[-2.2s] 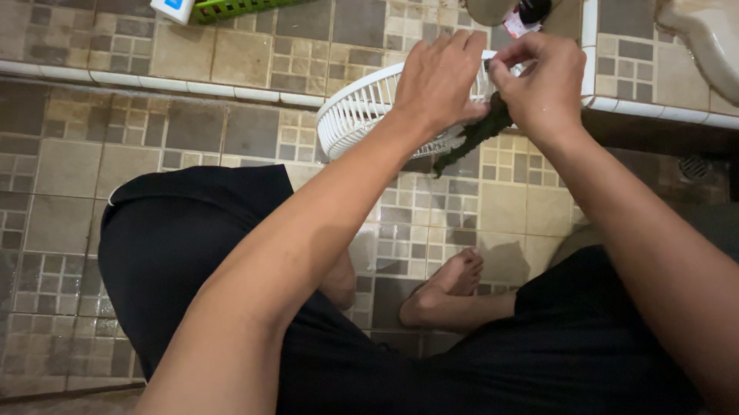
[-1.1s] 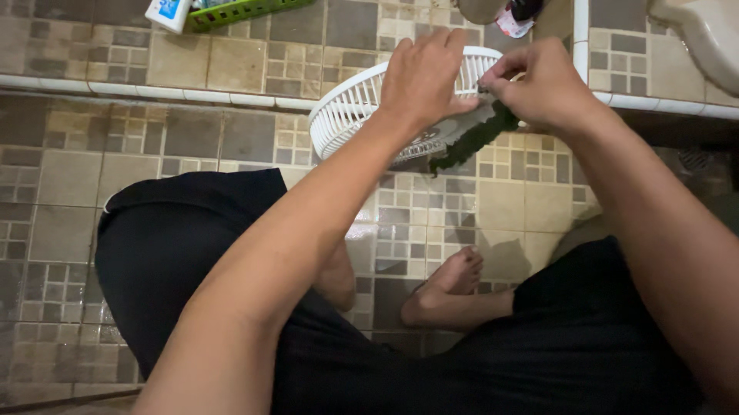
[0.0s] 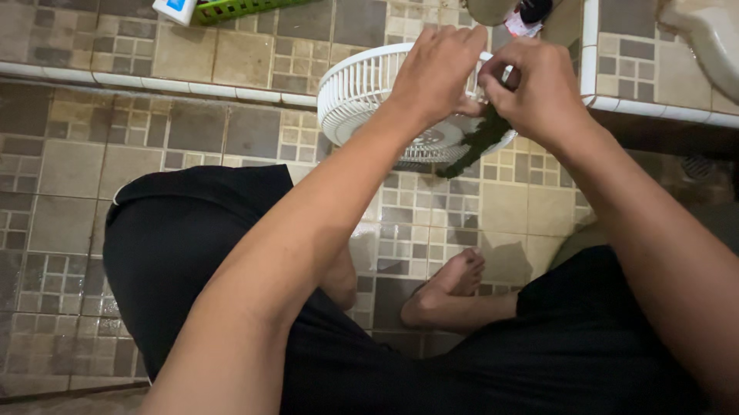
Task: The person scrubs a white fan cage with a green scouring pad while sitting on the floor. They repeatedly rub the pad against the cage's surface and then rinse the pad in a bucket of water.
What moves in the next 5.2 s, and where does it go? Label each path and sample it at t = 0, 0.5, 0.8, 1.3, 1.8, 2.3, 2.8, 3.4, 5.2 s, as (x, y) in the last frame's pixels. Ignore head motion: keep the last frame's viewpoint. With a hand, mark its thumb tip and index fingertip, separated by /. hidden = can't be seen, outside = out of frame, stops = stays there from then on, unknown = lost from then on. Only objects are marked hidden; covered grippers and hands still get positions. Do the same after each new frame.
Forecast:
white fan cage: (395, 98) (395, 100) (394, 101) (394, 101) (397, 103) (395, 106) (421, 100) (408, 97) (397, 103)
dark green scouring pad: (487, 131) (483, 128) (484, 133) (484, 122) (485, 126) (484, 128) (506, 126) (500, 133) (522, 83)
left hand: (476, 107)/(479, 45) (480, 105)/(482, 44) (478, 110)/(483, 53) (480, 100)/(478, 32) (481, 105)/(478, 43) (479, 113)/(480, 51) (481, 115)/(473, 39) (470, 112)/(472, 47) (470, 115)/(488, 85)
right hand: (484, 80)/(489, 71) (488, 68)/(497, 62) (491, 67)/(502, 62) (503, 52)/(510, 53) (496, 76)/(501, 73) (495, 65)/(506, 66) (523, 65)/(530, 72) (506, 74)/(512, 71) (593, 13)/(591, 16)

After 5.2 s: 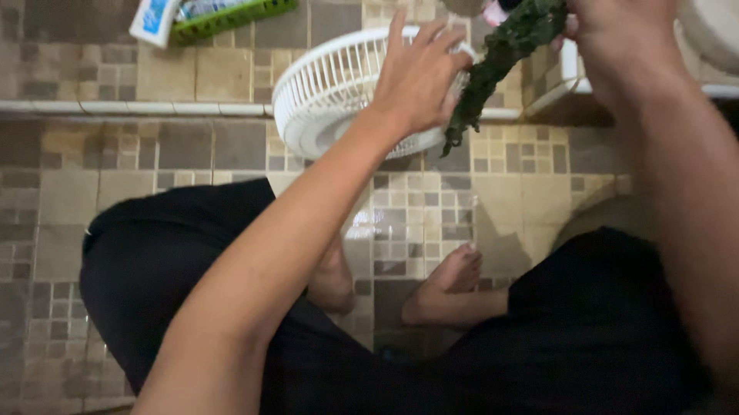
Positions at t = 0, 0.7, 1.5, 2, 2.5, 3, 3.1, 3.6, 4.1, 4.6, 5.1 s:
white fan cage: (372, 92) (374, 76) (365, 82) (361, 90) (370, 97) (372, 102) (374, 100) (376, 100) (379, 103) (381, 98) (383, 93)
dark green scouring pad: (497, 60) (483, 83) (481, 84) (473, 86) (485, 98) (486, 105) (486, 105) (482, 102) (487, 104) (489, 107) (492, 98)
left hand: (449, 99)/(465, 65) (483, 70)/(470, 51) (448, 95)/(445, 44) (454, 91)/(438, 46) (466, 95)/(452, 45) (469, 100)/(462, 45) (471, 100)/(459, 48) (468, 92)/(452, 46) (471, 92)/(456, 43) (469, 94)/(453, 41) (467, 87)/(451, 36)
right hand: outside (526, 53)/(529, 24) (485, 37)/(488, 27) (469, 51)/(469, 40) (472, 43)/(478, 35) (475, 51)/(493, 24) (474, 46)/(499, 20) (482, 62)/(486, 51) (475, 46)/(486, 37) (487, 71)/(486, 60) (493, 59)/(497, 49)

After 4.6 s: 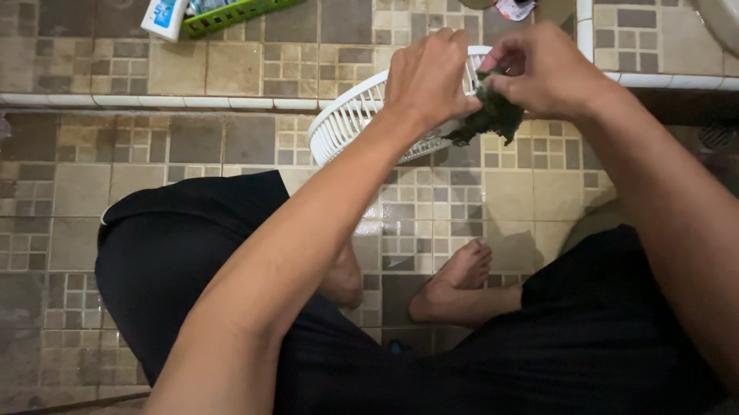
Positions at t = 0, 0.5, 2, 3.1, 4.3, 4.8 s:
dark green scouring pad: (493, 114) (496, 105) (488, 117) (495, 98) (489, 123) (489, 114)
right hand: (490, 80)/(490, 69) (497, 68)/(501, 58) (485, 74)/(487, 63) (491, 41)/(498, 32) (484, 82)/(487, 70) (476, 66)/(482, 55)

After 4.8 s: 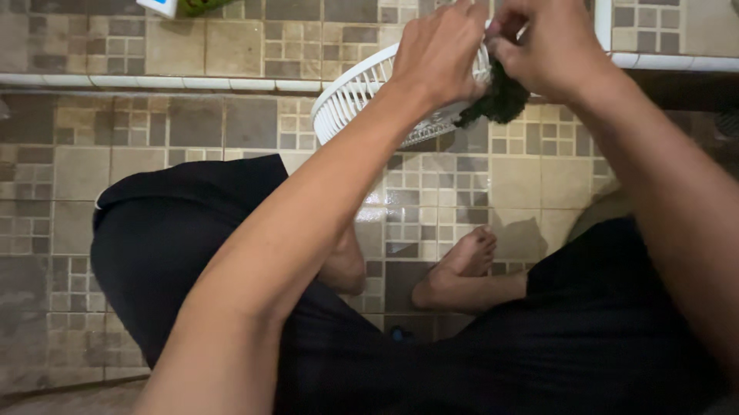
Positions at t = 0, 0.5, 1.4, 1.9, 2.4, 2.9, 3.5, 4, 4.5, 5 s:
dark green scouring pad: (501, 97) (506, 100) (504, 83) (503, 93) (495, 94) (497, 98) (510, 95) (504, 96) (509, 78) (507, 94)
left hand: (475, 82)/(470, 32) (480, 89)/(476, 20) (483, 77)/(462, 20) (483, 84)/(464, 15) (481, 77)/(462, 16) (485, 81)/(473, 10) (488, 85)/(472, 22) (485, 77)/(469, 17) (486, 82)/(473, 19) (476, 83)/(476, 14)
right hand: (489, 45)/(496, 33) (492, 39)/(498, 24) (493, 23)/(504, 12) (493, 44)/(498, 32) (490, 44)/(494, 35) (496, 38)/(502, 29) (494, 35)/(506, 25) (501, 53)/(504, 41) (498, 23)/(506, 11) (500, 41)/(500, 29)

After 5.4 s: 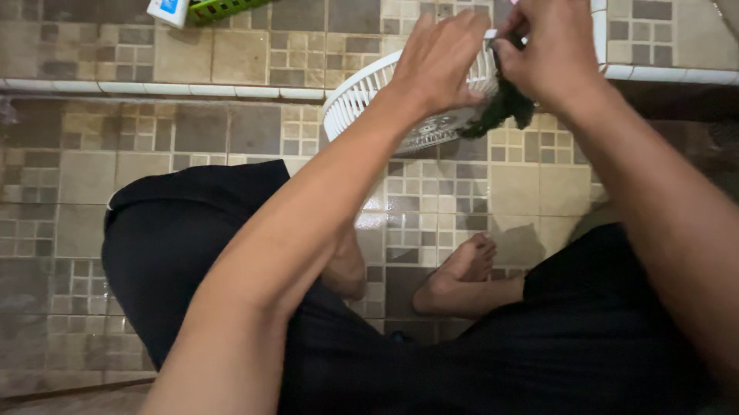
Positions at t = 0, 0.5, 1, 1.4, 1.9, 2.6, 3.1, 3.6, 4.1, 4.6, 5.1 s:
dark green scouring pad: (507, 101) (496, 107) (507, 108) (523, 91) (498, 105) (495, 104) (507, 98) (522, 83) (501, 105) (512, 102) (504, 109)
left hand: (479, 97)/(484, 25) (477, 93)/(472, 27) (486, 100)/(482, 28) (491, 106)/(485, 34) (481, 94)/(470, 26) (476, 86)/(468, 17) (484, 96)/(480, 24) (490, 99)/(486, 22) (482, 91)/(478, 25) (490, 96)/(488, 27) (488, 97)/(485, 32)
right hand: (500, 48)/(507, 36) (499, 58)/(502, 46) (509, 69)/(511, 56) (518, 45)/(523, 30) (496, 64)/(496, 53) (496, 60)/(501, 49) (502, 51)/(509, 40) (522, 37)/(530, 28) (497, 54)/(500, 42) (507, 47)/(512, 34) (503, 55)/(507, 51)

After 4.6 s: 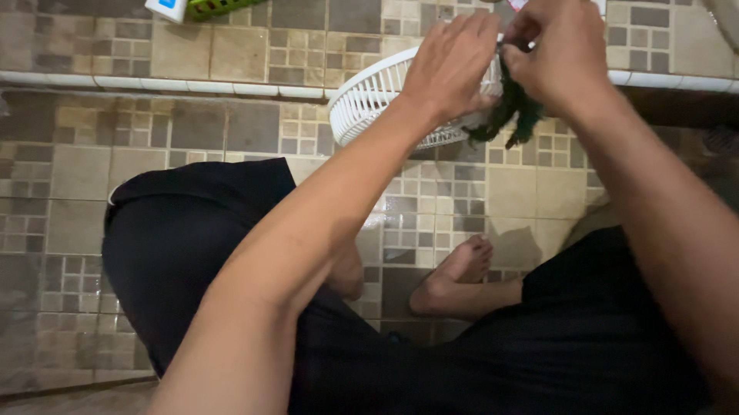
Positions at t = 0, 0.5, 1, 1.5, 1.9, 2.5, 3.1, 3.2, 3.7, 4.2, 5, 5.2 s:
dark green scouring pad: (514, 104) (505, 111) (500, 109) (508, 100) (511, 98) (513, 109) (498, 105) (498, 108) (510, 105) (511, 95) (543, 74) (529, 77)
left hand: (491, 97)/(492, 28) (490, 99)/(488, 34) (482, 89)/(477, 18) (490, 91)/(493, 13) (490, 91)/(491, 7) (494, 99)/(496, 0) (484, 87)/(480, 18) (482, 88)/(479, 18) (490, 92)/(485, 21) (493, 94)/(493, 14) (499, 100)/(501, 24) (499, 101)/(499, 24)
right hand: (510, 49)/(515, 36) (505, 57)/(509, 52) (503, 65)/(507, 56) (520, 36)/(525, 26) (509, 37)/(516, 26) (506, 61)/(510, 52) (497, 63)/(502, 58) (499, 61)/(502, 56) (504, 51)/(511, 49) (502, 34)/(511, 34) (557, 24)/(556, 21) (536, 30)/(538, 24)

